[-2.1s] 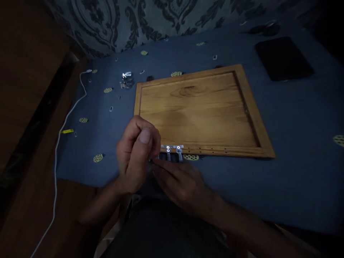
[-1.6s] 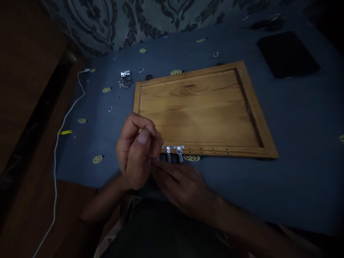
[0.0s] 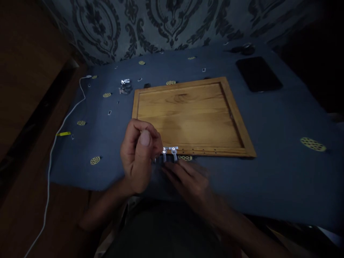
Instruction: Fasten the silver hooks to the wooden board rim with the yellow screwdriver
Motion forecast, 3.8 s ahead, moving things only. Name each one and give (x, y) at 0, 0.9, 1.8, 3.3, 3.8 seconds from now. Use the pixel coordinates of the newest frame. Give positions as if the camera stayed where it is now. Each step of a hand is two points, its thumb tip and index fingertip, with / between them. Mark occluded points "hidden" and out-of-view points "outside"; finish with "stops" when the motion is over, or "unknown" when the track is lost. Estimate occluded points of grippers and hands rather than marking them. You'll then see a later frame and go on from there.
yellow and black screwdriver: hidden hidden hidden (213, 147) (177, 131)
left hand: (148, 126)/(155, 138) (152, 130)/(158, 140) (149, 133)/(157, 144) (148, 149)/(148, 140) (111, 102)/(113, 105)
right hand: (167, 167)/(164, 167) (173, 164)/(170, 166) (177, 168)/(174, 172) (212, 159)/(213, 169) (189, 130)/(188, 135)

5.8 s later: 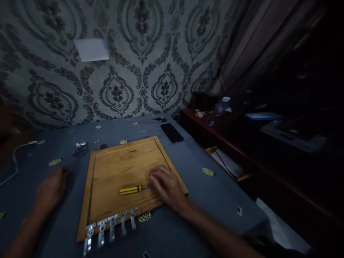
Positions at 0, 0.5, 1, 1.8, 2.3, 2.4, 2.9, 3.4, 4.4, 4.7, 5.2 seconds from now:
small metal screw: hidden hidden (121, 187) (126, 191) (127, 197) (126, 203) (130, 214) (129, 214) (129, 216) (129, 214) hidden
left hand: (70, 172)/(65, 177) (88, 169)/(83, 168) (125, 184)/(120, 174) (128, 195)/(124, 184) (117, 183)/(117, 177) (107, 172)/(106, 170) (87, 160)/(87, 163) (85, 161)/(87, 163) (86, 159)/(87, 163) (86, 159)/(88, 162) (124, 221)/(120, 202)
right hand: (153, 176)/(149, 180) (153, 171)/(150, 172) (121, 194)/(115, 197) (126, 190)/(126, 191) (127, 198)/(127, 201) (126, 202)/(126, 205) (130, 215)/(131, 217) (131, 214)/(130, 218) (131, 216)/(126, 218) (131, 218)/(126, 215) (136, 207)/(130, 210)

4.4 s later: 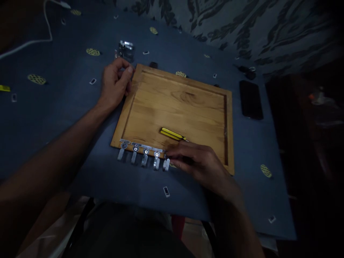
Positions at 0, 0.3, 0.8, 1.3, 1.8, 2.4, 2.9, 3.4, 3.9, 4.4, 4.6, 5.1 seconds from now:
yellow and black screwdriver: (176, 135) (176, 135) (176, 135) (176, 135) (176, 135) (176, 135) (176, 135) (176, 135) (176, 135) (173, 134) (188, 127) (234, 146)
left hand: (139, 59)/(132, 73) (138, 62)/(132, 73) (177, 166)/(171, 141) (169, 177)/(165, 151) (167, 172)/(165, 153) (171, 172)/(166, 153) (170, 171)/(166, 153) (170, 173)/(166, 154) (165, 171)/(164, 153) (166, 170)/(164, 151) (167, 171)/(163, 153) (168, 171)/(166, 152)
right hand: (169, 158)/(163, 156) (169, 160)/(164, 154) (177, 154)/(170, 152) (172, 156)/(164, 153) (175, 156)/(167, 155) (171, 156)/(167, 159) (171, 156)/(167, 158) (174, 157)/(169, 160) (189, 147)/(184, 150) (176, 140)/(171, 134) (186, 133)/(185, 131) (210, 145)/(228, 143)

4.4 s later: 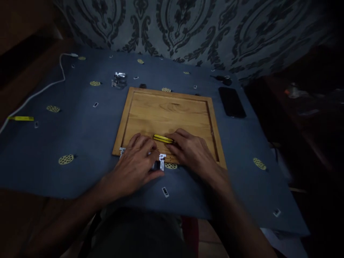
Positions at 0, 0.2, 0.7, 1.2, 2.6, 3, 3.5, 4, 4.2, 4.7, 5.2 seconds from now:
yellow and black screwdriver: (165, 140) (173, 131) (200, 139) (197, 139) (194, 146) (191, 145) (185, 144) (181, 143) (179, 145) (177, 145) (177, 151)
left hand: (162, 172)/(158, 155) (163, 173)/(158, 156) (164, 172)/(160, 155) (164, 171)/(159, 157) (164, 170)/(161, 155) (165, 169)/(161, 155) (164, 169)/(160, 154) (164, 169)/(161, 153) (164, 170)/(162, 154) (176, 153)/(179, 129) (195, 150)/(188, 141)
right hand: (169, 144)/(164, 140) (174, 136)/(173, 135) (187, 142)/(201, 139) (183, 142)/(197, 140) (176, 153)/(182, 150) (178, 153)/(175, 147) (172, 157)/(177, 149) (171, 156)/(170, 149) (171, 155)/(171, 151) (169, 158)/(168, 148) (167, 159)/(163, 145)

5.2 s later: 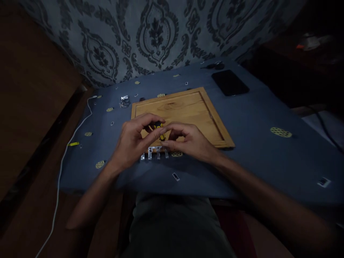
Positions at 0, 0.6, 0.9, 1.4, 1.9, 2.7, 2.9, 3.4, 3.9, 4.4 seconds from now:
yellow and black screwdriver: (161, 133) (160, 135) (162, 136) (164, 135) (168, 134) (170, 134) (170, 135) (168, 135) (168, 135) (164, 135)
left hand: (168, 127)/(166, 124) (163, 132)/(165, 127) (164, 134)/(167, 128) (161, 133)/(160, 124) (167, 131)/(165, 124) (164, 132)/(168, 119) (164, 133)/(169, 122) (162, 134)/(167, 123) (166, 131)/(167, 122) (159, 131)/(157, 119)
right hand: (159, 142)/(159, 135) (163, 162)/(165, 146) stops

